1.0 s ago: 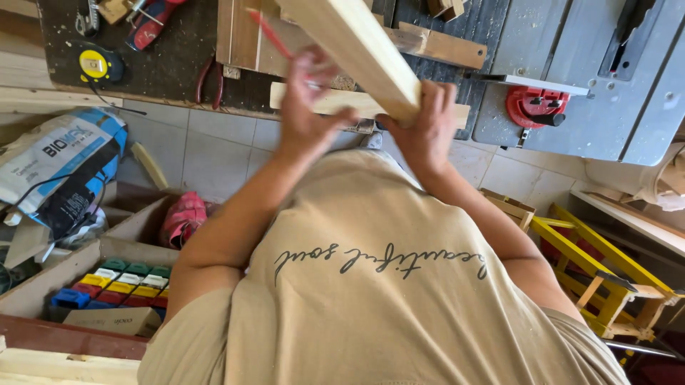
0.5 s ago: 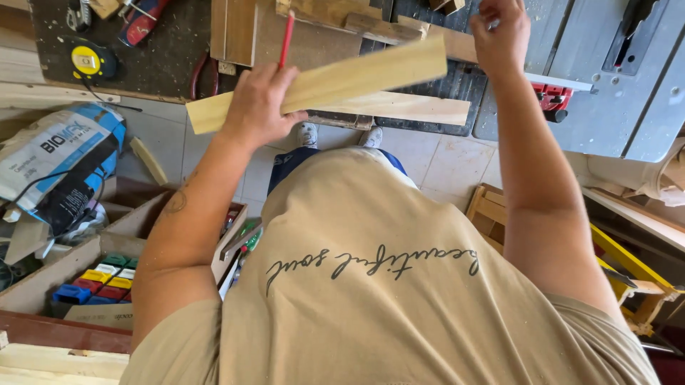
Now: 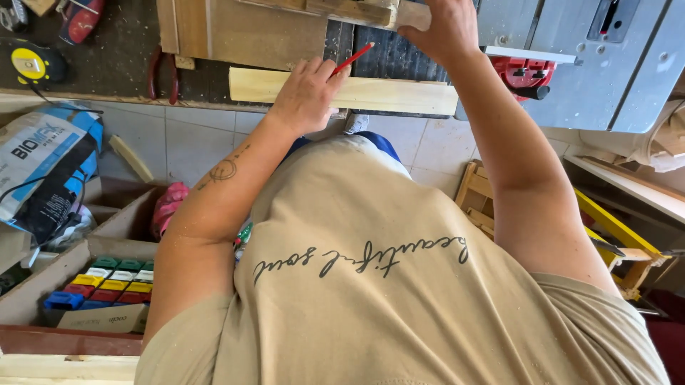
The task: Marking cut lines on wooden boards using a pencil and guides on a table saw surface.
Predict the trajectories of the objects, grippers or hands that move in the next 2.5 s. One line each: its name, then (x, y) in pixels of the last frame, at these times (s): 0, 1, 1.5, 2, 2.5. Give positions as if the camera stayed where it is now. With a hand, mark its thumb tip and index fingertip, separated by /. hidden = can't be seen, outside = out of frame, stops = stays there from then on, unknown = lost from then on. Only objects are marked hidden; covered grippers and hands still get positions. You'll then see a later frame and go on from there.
red pencil: (351, 60) (243, 46) (232, 39) (236, 38) (159, 71)
wooden guide jig with blocks: (340, 7) (340, 7) (340, 7) (340, 7) (310, 24)
left hand: (323, 98)/(346, 68) (238, 94)/(245, 65) (238, 93)/(243, 71) (268, 113)/(248, 59) (209, 111)/(196, 100)

